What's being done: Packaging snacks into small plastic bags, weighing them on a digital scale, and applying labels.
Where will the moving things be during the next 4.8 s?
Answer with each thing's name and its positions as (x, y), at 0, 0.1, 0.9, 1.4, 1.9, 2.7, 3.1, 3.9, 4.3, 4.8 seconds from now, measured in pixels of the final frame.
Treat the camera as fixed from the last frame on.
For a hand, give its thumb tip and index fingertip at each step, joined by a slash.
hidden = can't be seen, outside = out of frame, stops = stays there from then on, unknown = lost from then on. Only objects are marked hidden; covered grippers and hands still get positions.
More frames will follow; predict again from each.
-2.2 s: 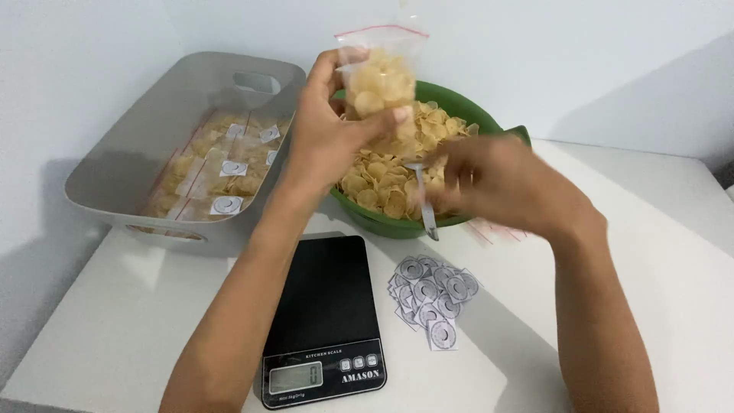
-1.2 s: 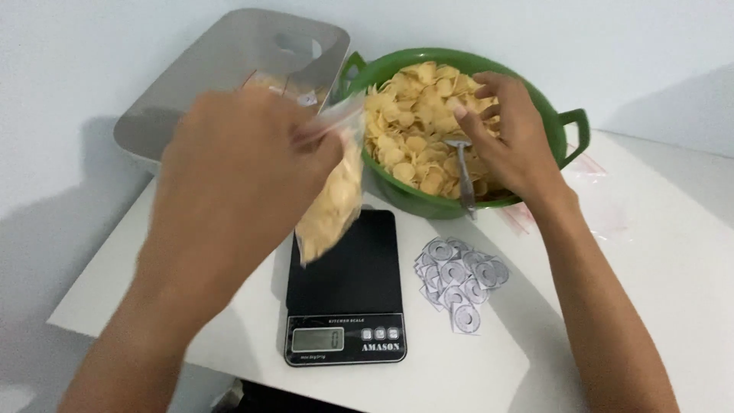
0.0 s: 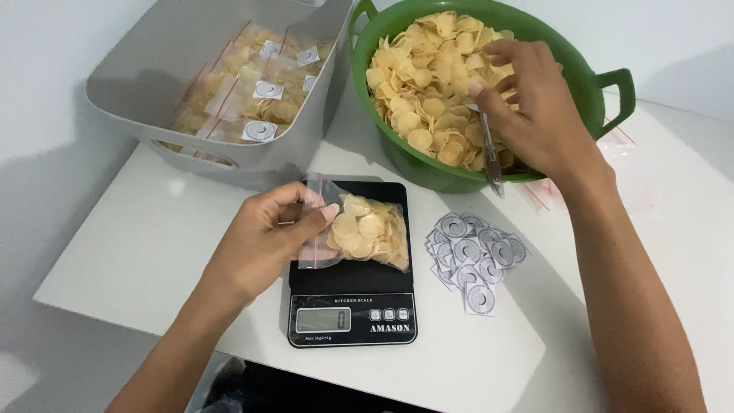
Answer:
clear zip bag of chips: (361, 228) (360, 230) (348, 236) (348, 236) (348, 236) (346, 238) (375, 215) (470, 50) (496, 56) (520, 89)
left hand: (332, 210)/(330, 221) (330, 212)/(326, 227) (265, 213)/(262, 222) (257, 208)/(257, 223) (274, 217)/(273, 223) (301, 218)/(292, 250) (397, 160)/(371, 205) outside (505, 128)/outside (513, 157)/outside
right hand: (484, 89)/(483, 55) (481, 88)/(481, 56) (481, 92)/(481, 62) (484, 95)/(487, 90) (483, 98)/(485, 101) (481, 103)/(483, 99) (483, 93)/(483, 90) (454, 108)/(486, 31) (534, 25)/outside (570, 15)/(556, 19)

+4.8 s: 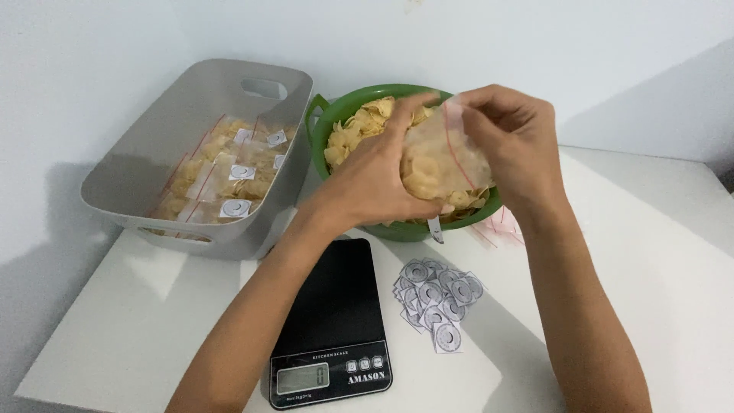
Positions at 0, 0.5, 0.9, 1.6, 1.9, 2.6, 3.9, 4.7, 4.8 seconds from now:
clear zip bag of chips: (439, 157) (389, 130) (392, 132) (394, 136) (398, 137) (399, 141) (398, 152) stops
metal spoon: (434, 223) (434, 223) (434, 223) (445, 136) (528, 87) (488, 108) (489, 115) (494, 119) (514, 112)
left hand: (439, 211)/(438, 101) (402, 165)/(369, 106) (401, 167)/(379, 124) (397, 170)/(392, 136) (405, 168)/(400, 139) (402, 173)/(394, 148) (407, 179)/(388, 130) (401, 180)/(399, 160) (406, 181)/(397, 156)
right hand: (457, 109)/(447, 113) (422, 256)/(430, 236) (425, 230)/(454, 224) (451, 133)/(444, 128) (580, 70)/(558, 82) (526, 82)/(508, 101) (527, 90)/(512, 107) (516, 85)/(495, 122) (543, 75)/(515, 117)

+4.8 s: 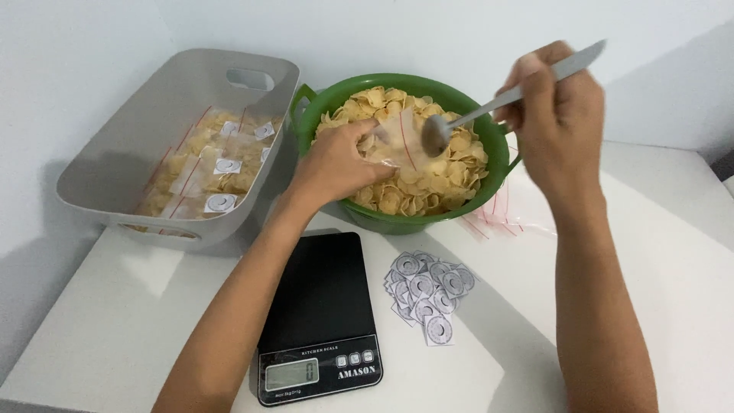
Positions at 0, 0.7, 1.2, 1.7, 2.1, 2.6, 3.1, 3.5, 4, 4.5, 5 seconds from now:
clear zip bag of chips: (390, 143) (345, 90) (401, 120) (421, 147) (347, 169) (294, 272) (318, 270) (320, 273) (321, 277) (312, 282) (312, 282)
metal spoon: (505, 99) (434, 150) (427, 186) stops
left hand: (396, 172)/(387, 146) (357, 122)/(331, 55) (413, 178)/(403, 106) (441, 159)/(426, 118) (329, 120)/(315, 175) (257, 232)/(238, 270) (283, 260)/(281, 276) (288, 263)/(290, 280) (287, 269)/(290, 286) (236, 275)/(209, 252) (213, 278)/(223, 282)
right hand: (535, 59)/(506, 104) (440, 172)/(443, 162) (449, 110)/(449, 99) (455, 97)/(459, 110) (447, 96)/(445, 88) (426, 137)/(426, 107) (425, 143)/(420, 108) (427, 146)/(419, 109) (430, 147)/(417, 115) (428, 148)/(416, 117) (432, 148)/(419, 130)

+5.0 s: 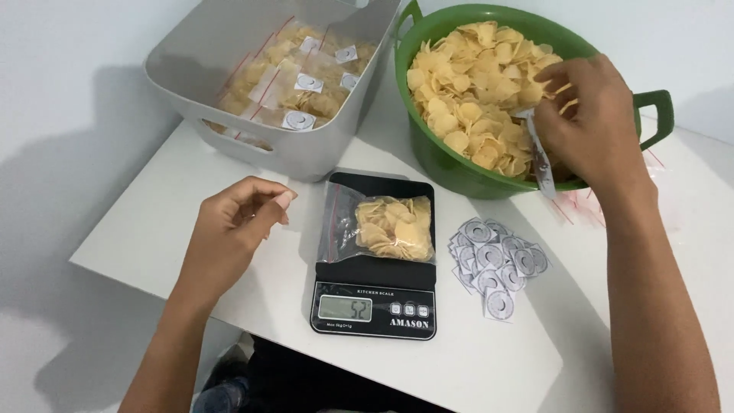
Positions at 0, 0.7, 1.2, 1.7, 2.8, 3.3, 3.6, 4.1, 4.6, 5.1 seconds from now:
clear zip bag of chips: (381, 226) (381, 226) (381, 226) (420, 215) (523, 82) (535, 55) (530, 70) (533, 83) (519, 62) (489, 39)
metal spoon: (537, 148) (537, 148) (537, 148) (537, 148) (537, 148) (537, 148) (537, 148) (537, 148) (537, 148) (547, 130)
left hand: (287, 198)/(294, 205) (301, 202)/(300, 216) (328, 206)/(326, 240) (454, 155)/(436, 208) outside/(616, 6) (535, 129)/outside (501, 134)/outside (539, 145)/(535, 70) (541, 116)/(530, 47) (542, 60)/(511, 13)
right hand: (553, 106)/(540, 82) (551, 103)/(534, 89) (548, 109)/(531, 91) (541, 96)/(535, 86) (493, 104)/(545, 44) (541, 64)/(536, 27) (691, 10)/(596, 46) (590, 62)/(601, 38) (609, 61)/(616, 36) (572, 139)/(539, 119)

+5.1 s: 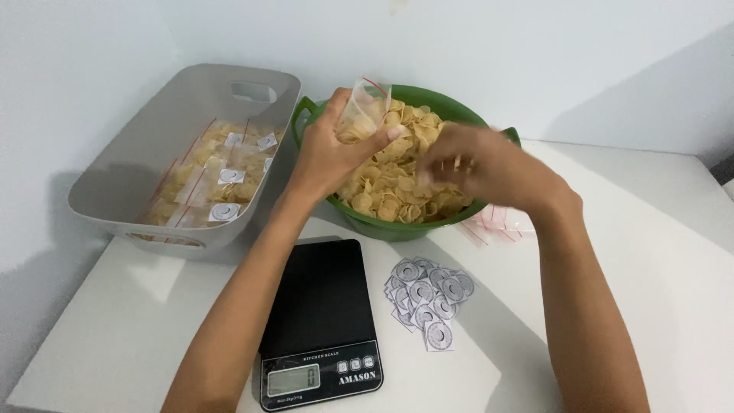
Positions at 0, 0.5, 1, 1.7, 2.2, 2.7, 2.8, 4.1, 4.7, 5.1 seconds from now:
clear zip bag of chips: (362, 118) (369, 123) (361, 115) (356, 114) (345, 111) (362, 116) (367, 119) (353, 112) (351, 110) (360, 114)
metal spoon: (424, 178) (442, 134) (414, 148) (416, 151) (419, 142) (477, 91) (499, 75) (432, 133) (439, 124) (479, 86)
left hand: (395, 132)/(369, 101) (403, 151)/(370, 101) (398, 129)/(369, 93) (387, 124)/(362, 93) (370, 110)/(355, 89) (388, 130)/(364, 97) (395, 134)/(365, 93) (379, 112)/(362, 97) (379, 112)/(361, 97) (387, 124)/(363, 94)
right hand: (440, 183)/(412, 172) (467, 101)/(451, 120) (431, 128)/(418, 141) (440, 133)/(424, 142) (455, 121)/(442, 132) (530, 78)/(507, 83) (560, 53)/(528, 70) (459, 115)/(443, 125) (475, 111)/(461, 117) (540, 60)/(505, 81)

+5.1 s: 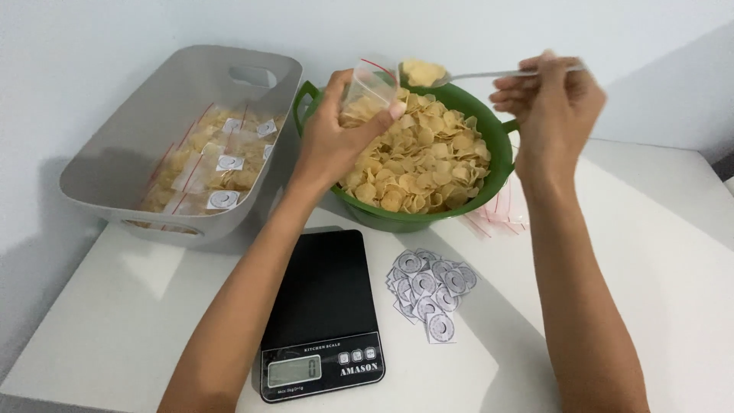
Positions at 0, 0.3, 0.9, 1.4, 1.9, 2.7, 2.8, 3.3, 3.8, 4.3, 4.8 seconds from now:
clear zip bag of chips: (366, 101) (375, 107) (366, 101) (375, 73) (398, 113) (257, 260) (259, 278) (313, 281) (315, 279) (314, 282) (310, 282)
metal spoon: (490, 75) (497, 64) (492, 58) (421, 185) stops
left hand: (395, 113)/(369, 80) (404, 123)/(371, 88) (396, 111)/(365, 79) (387, 102)/(345, 28) (423, 101)/(402, 70) (240, 189)/(160, 244) (234, 221)/(182, 283) (280, 261)/(281, 279) (284, 264)/(280, 289) (272, 272)/(264, 280) (217, 279)/(218, 280)
right hand: (556, 47)/(518, 69) (565, 37)/(529, 61) (538, 48)/(521, 52) (417, 195)/(425, 178) (408, 153)/(421, 147) (418, 123)/(428, 97) (421, 125)/(427, 96) (422, 132)/(425, 100) (421, 137)/(423, 107) (424, 138)/(425, 112) (428, 138)/(420, 124)

